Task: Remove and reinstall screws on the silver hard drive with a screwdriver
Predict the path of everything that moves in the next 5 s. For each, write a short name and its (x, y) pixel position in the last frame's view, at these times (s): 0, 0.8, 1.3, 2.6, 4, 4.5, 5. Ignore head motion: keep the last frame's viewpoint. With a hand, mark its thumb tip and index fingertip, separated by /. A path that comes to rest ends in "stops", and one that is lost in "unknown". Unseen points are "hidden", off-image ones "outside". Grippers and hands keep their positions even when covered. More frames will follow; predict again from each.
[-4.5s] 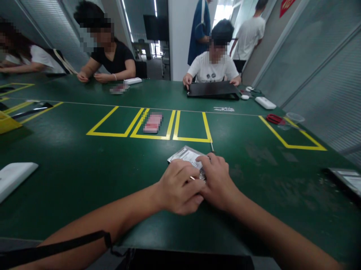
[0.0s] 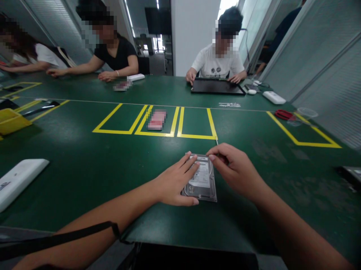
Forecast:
small silver screw: (207, 155) (204, 163) (206, 163) (189, 154) stops
left hand: (197, 206)/(201, 164) (203, 165)/(207, 160) (203, 168)/(208, 165) (187, 156)/(188, 157) (188, 151)/(189, 152) stops
right hand: (211, 156)/(209, 159) (205, 164)/(202, 167) (205, 165)/(203, 168) (197, 199)/(186, 179) (195, 201)/(183, 179) stops

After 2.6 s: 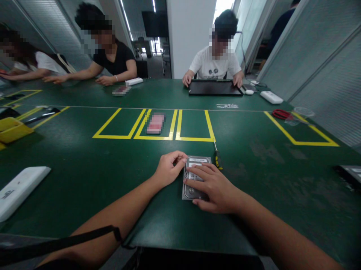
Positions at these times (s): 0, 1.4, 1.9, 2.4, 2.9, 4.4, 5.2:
black and yellow screwdriver: (217, 157) (217, 157) (217, 157) (217, 157) (216, 153) (194, 135) (190, 136)
left hand: (185, 160)/(186, 160) (186, 155)/(187, 156) (186, 155)/(187, 156) (186, 155)/(187, 157) (188, 159)/(187, 153) (194, 170)/(189, 157) (194, 170)/(189, 157)
right hand: (196, 203)/(184, 183) (193, 204)/(181, 183) (192, 205)/(181, 182) (192, 206)/(183, 182) (217, 161)/(217, 156) (192, 126)/(195, 131) (189, 129)/(191, 133)

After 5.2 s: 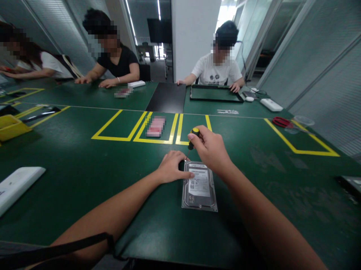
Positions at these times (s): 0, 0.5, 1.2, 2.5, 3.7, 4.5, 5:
left hand: (194, 176)/(189, 162) (193, 176)/(188, 163) (194, 176)/(188, 163) (184, 162)/(185, 162) (178, 164)/(184, 161) stops
right hand: (190, 135)/(192, 138) (189, 135)/(191, 139) (190, 134)/(192, 138) (191, 136)/(192, 131) stops

